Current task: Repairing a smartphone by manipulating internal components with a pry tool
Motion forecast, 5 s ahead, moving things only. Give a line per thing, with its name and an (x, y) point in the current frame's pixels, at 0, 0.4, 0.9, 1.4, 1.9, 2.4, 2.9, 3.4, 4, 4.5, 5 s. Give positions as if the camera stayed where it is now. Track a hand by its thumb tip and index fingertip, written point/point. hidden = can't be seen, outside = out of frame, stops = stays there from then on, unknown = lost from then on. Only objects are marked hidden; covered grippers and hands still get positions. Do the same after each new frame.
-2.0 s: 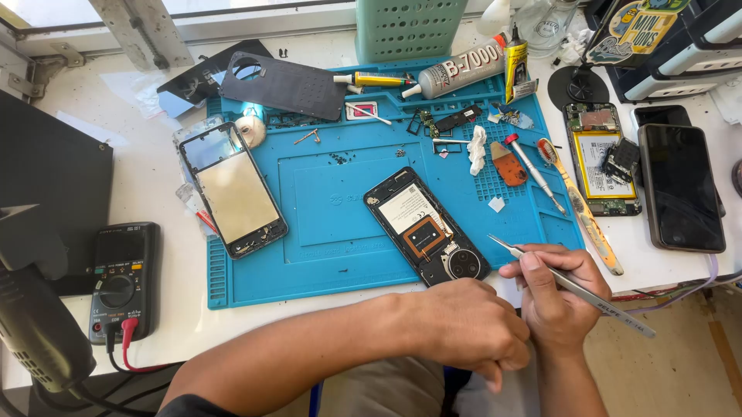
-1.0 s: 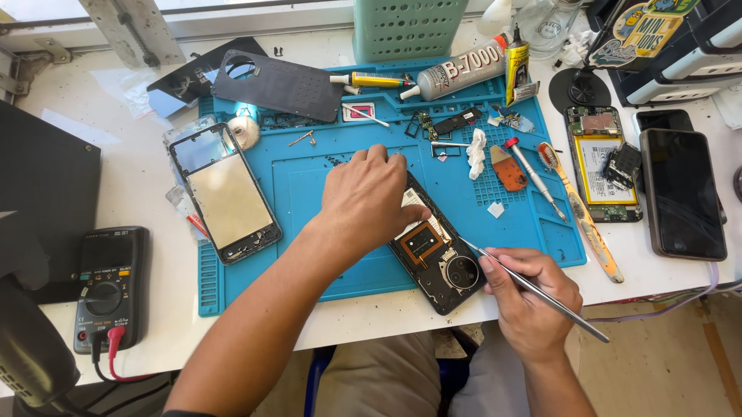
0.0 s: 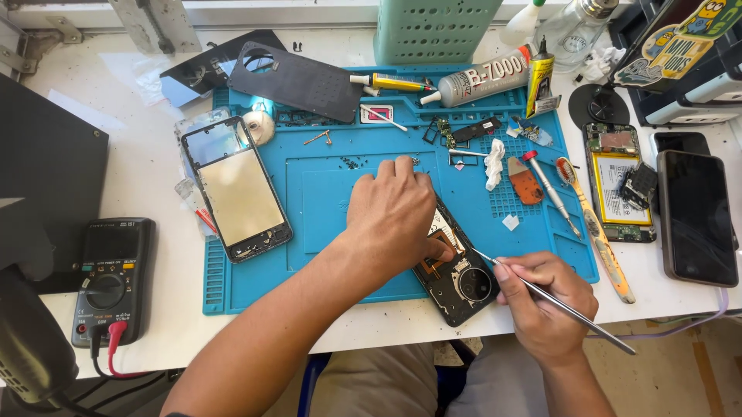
metal tweezers: (554, 301) (545, 306) (544, 303) (551, 296) (542, 299) (541, 302) (539, 292) (539, 306) (537, 284) (539, 293) (524, 289)
right hand: (504, 267)/(514, 280) (496, 267)/(510, 284) (494, 268)/(508, 282) (501, 268)/(514, 275) (492, 267)/(508, 278) (493, 267)/(506, 281) (492, 262)/(504, 268) (491, 267)/(504, 280) (487, 253)/(501, 259) (488, 258)/(501, 267) (479, 252)/(493, 265)

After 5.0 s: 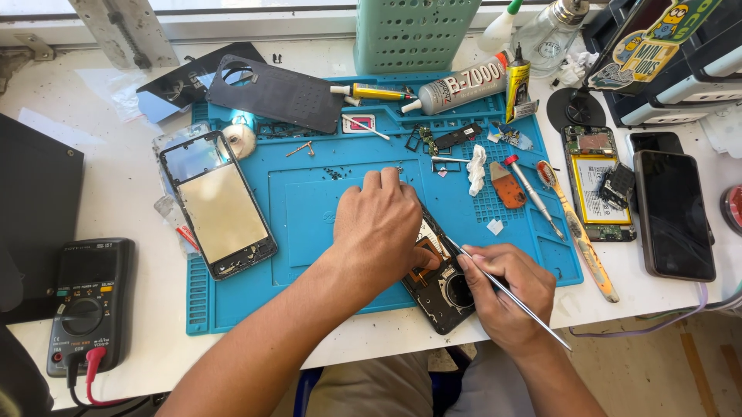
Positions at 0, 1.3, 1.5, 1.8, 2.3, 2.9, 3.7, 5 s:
metal tweezers: (509, 294) (512, 295) (521, 286) (524, 283) (513, 290) (507, 277) (522, 260) (555, 254)
left hand: (436, 262)/(398, 212) (439, 267)/(398, 212) (440, 267)/(398, 212) (439, 266)/(398, 211) (439, 266)/(398, 213) (436, 263)/(398, 199) (444, 238)/(436, 238) (438, 212)/(440, 218)
right hand: (463, 259)/(478, 271) (464, 264)/(479, 274) (469, 260)/(481, 264) (473, 258)/(486, 265) (463, 256)/(480, 270) (457, 243)/(470, 259) (473, 244)/(484, 244) (508, 232)/(515, 240)

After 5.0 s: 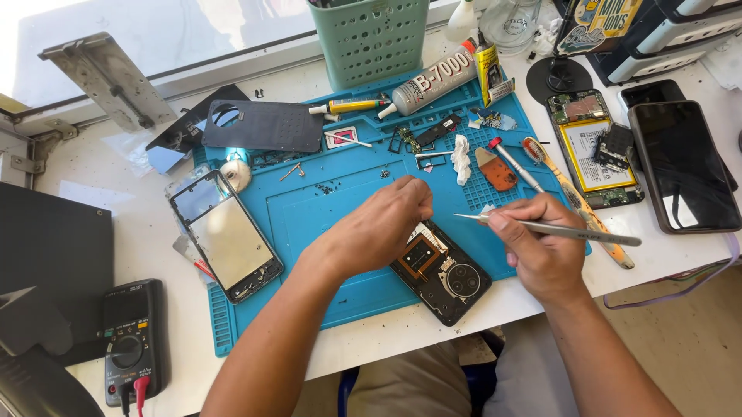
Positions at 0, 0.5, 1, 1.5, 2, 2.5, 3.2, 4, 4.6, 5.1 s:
metal tweezers: (547, 228) (533, 228) (521, 228) (526, 241) (513, 257) (495, 266) (512, 262) (501, 259) (514, 269) (497, 266)
left hand: (421, 207)/(427, 212) (446, 215)/(453, 203) (554, 386)/(567, 371) (416, 196)/(398, 176) (424, 217)/(400, 186) (421, 217)/(401, 187) (416, 219)/(398, 185) (421, 220)/(399, 186) (419, 220)/(397, 184) (426, 219)/(402, 186)
right hand: (497, 215)/(507, 221) (483, 215)/(494, 218) (480, 219)/(484, 221) (467, 233)/(480, 230) (457, 235)/(470, 243) (446, 236)/(459, 251) (456, 238)/(469, 247) (450, 234)/(461, 243) (460, 239)/(472, 253) (445, 234)/(459, 245)

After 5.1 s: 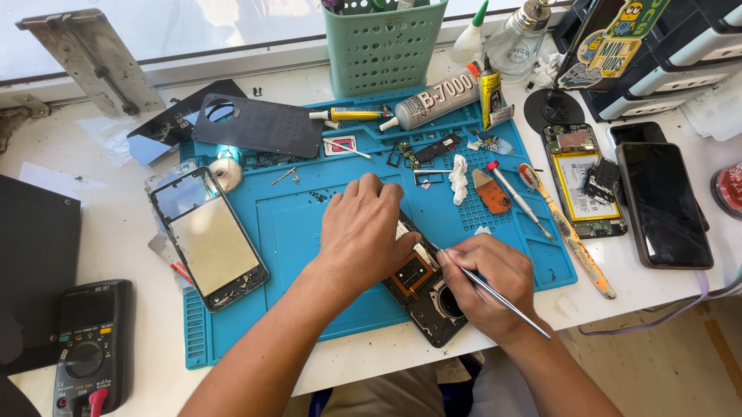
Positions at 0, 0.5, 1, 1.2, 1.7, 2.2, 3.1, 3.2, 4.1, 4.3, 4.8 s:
metal tweezers: (490, 291) (488, 287) (498, 300) (502, 310) (498, 295) (494, 262) (499, 272) (501, 270) (489, 269) stops
left hand: (418, 236)/(396, 201) (417, 237)/(393, 202) (413, 239)/(393, 200) (412, 238)/(392, 199) (412, 237)/(396, 200) (413, 242)/(407, 213) (410, 243)/(406, 215) (409, 244)/(406, 215) (410, 241)/(412, 224) (412, 237)/(414, 229) (419, 231)/(407, 236)
right hand: (440, 254)/(453, 266) (440, 250)/(452, 265) (445, 257)/(456, 275) (448, 265)/(459, 283) (444, 259)/(454, 271) (435, 240)/(444, 245) (437, 245)/(447, 252) (437, 245)/(447, 249) (431, 241)/(442, 245) (433, 241)/(444, 243) (439, 241)/(450, 243)

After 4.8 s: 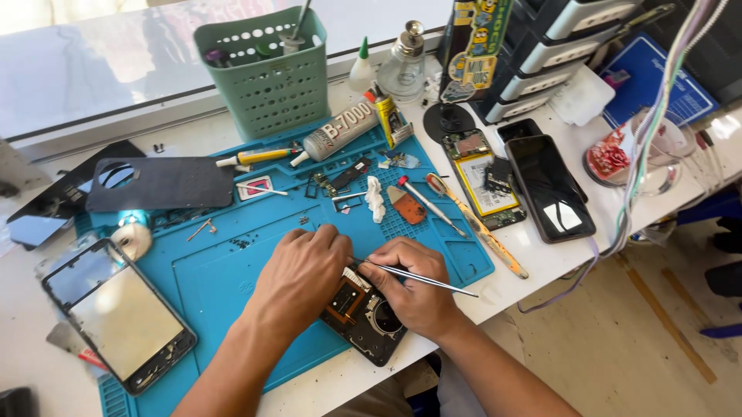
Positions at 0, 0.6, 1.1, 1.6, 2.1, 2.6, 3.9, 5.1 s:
metal tweezers: (415, 277) (434, 284) (439, 276) (418, 278) (414, 280) (416, 280) (398, 295) (406, 290)
left hand: (346, 256)/(337, 263) (327, 239)/(325, 247) outside/(445, 357) (323, 253)/(304, 233) (318, 257)/(302, 237) (346, 269)/(354, 265) (327, 246)/(300, 246) (328, 247)/(300, 249)
right hand: (361, 263)/(372, 263) (380, 255)/(391, 262) (391, 252)/(397, 255) (361, 267)/(380, 268) (359, 265)/(377, 271) (358, 263)/(374, 269) (364, 283)/(365, 283) (373, 279)/(380, 280)

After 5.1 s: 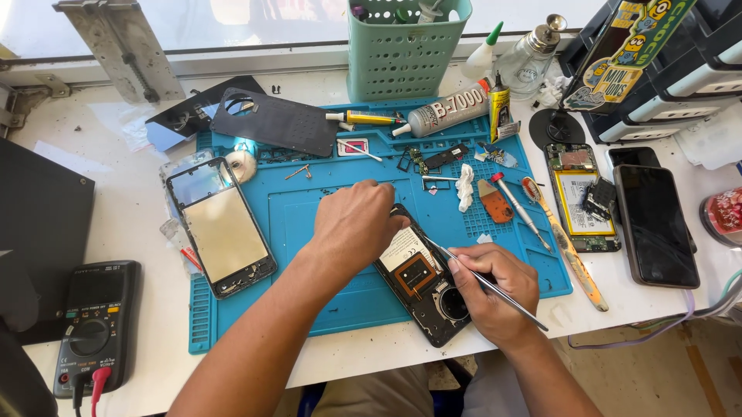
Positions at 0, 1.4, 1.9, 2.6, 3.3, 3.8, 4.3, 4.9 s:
metal tweezers: (485, 283) (468, 288) (472, 287) (479, 292) (471, 280) (461, 275) (485, 272) (477, 275)
left hand: (409, 222)/(382, 216) (400, 225)/(387, 211) (425, 229)/(425, 221) (410, 212)/(408, 220) (388, 210)/(392, 203) (389, 212)/(394, 200) (391, 214)/(394, 205) (389, 212)/(392, 205)
right hand: (453, 263)/(459, 265) (435, 253)/(444, 271) (437, 252)/(443, 268) (440, 258)/(449, 269) (433, 251)/(446, 265) (423, 242)/(429, 256) (439, 245)/(450, 256) (432, 246)/(444, 259)

